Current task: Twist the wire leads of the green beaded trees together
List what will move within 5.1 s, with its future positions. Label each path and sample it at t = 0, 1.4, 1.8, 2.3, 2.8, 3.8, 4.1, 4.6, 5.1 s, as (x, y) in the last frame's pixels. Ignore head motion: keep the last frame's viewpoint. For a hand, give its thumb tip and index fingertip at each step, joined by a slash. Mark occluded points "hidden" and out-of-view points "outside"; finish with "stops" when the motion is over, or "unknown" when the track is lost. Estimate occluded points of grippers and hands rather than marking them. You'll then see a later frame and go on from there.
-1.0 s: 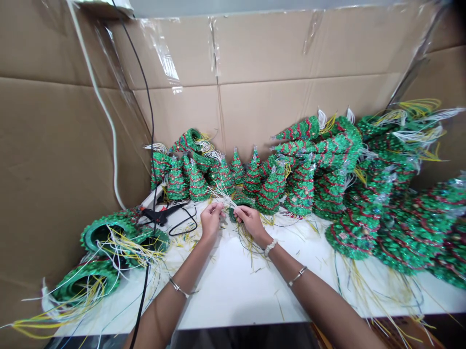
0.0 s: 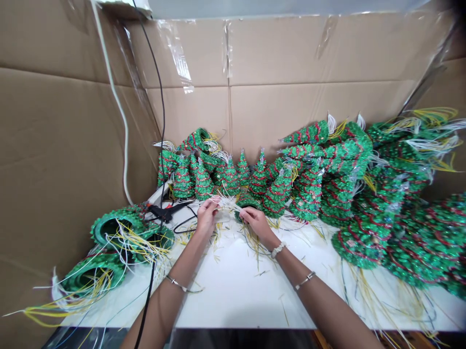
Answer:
left hand: (220, 200)/(218, 197) (202, 193)/(201, 199) (216, 197)/(215, 198) (214, 198)/(212, 199) (214, 197)/(210, 199) (219, 199)/(217, 195) (219, 199)/(218, 198) (206, 195)/(206, 196) (213, 197)/(214, 199)

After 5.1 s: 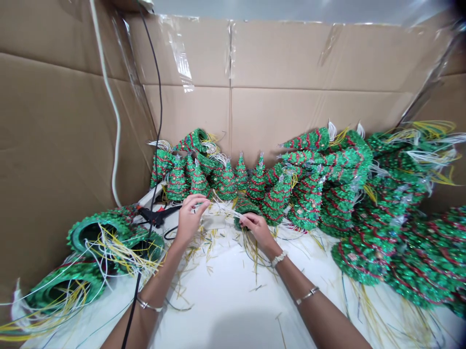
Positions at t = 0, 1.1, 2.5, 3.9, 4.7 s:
left hand: (209, 202)/(210, 204) (215, 205)/(214, 207) (205, 200)/(204, 202) (206, 201)/(204, 206) (227, 213)/(224, 210)

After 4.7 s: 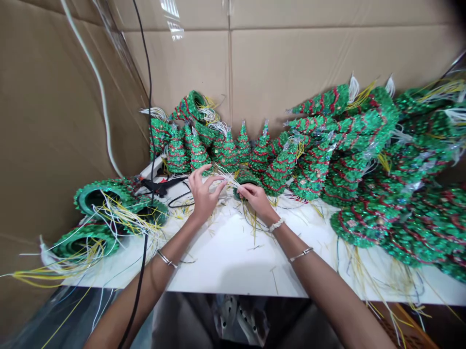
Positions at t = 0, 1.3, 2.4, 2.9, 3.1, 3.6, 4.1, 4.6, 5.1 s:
bundle of white wire leads: (229, 180) (233, 180) (250, 180) (248, 184) (247, 187) (246, 185) (242, 186) (243, 185) (236, 188)
left hand: (226, 182)/(224, 180) (204, 172)/(204, 174) (242, 175)/(241, 177) (246, 187)/(244, 185) (248, 191)/(246, 190) (245, 185)/(242, 186) (237, 179)/(236, 181) (244, 185)/(241, 185) (238, 182)/(235, 182)
right hand: (239, 189)/(237, 194) (240, 188)/(239, 193) (253, 180)/(249, 184) (253, 179)/(249, 181) (251, 180)/(248, 182) (254, 178)/(251, 182) (251, 180)/(250, 182) (246, 184)/(248, 182) (241, 189)/(237, 187)

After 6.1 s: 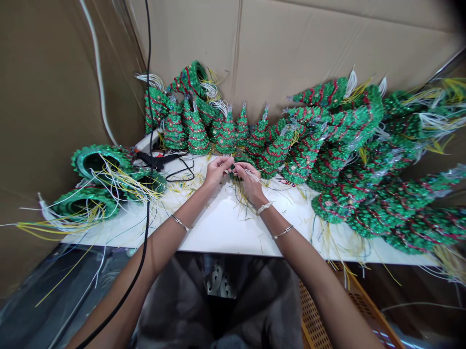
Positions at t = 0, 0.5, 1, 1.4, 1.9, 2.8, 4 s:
right hand: (238, 166)/(235, 165) (239, 165)/(234, 170) (237, 168)/(236, 167) (238, 167)/(237, 167) (237, 167)/(237, 167) (243, 162)/(238, 165) (239, 166)/(236, 175)

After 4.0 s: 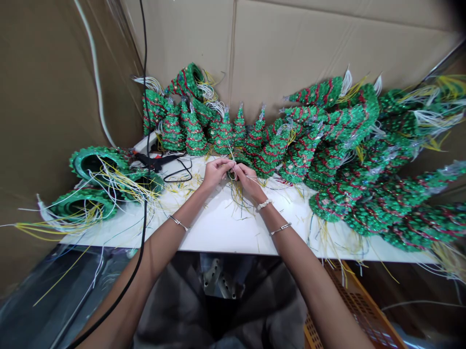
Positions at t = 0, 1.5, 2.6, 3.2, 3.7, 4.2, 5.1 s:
left hand: (236, 163)/(233, 164) (230, 159)/(227, 162) (227, 158)/(224, 161) (234, 162)/(233, 163) (231, 158)/(228, 160) stops
right hand: (235, 166)/(232, 175) (233, 170)/(227, 164) (242, 160)/(236, 162) (233, 165)/(232, 173) (236, 163)/(231, 162) (233, 169)/(229, 161) (241, 162)/(236, 158)

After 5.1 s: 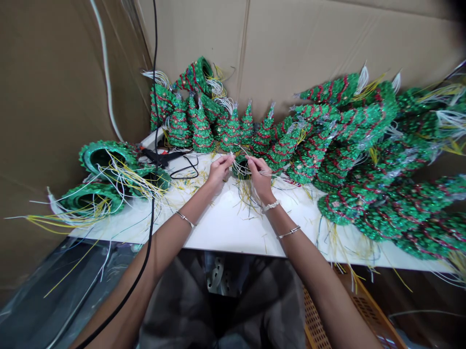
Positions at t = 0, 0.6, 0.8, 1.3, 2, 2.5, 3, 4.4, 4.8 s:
right hand: (249, 160)/(244, 156) (239, 167)/(234, 161) (239, 168)/(233, 161) (241, 168)/(233, 162) (243, 162)/(243, 168) (244, 162)/(241, 162) stops

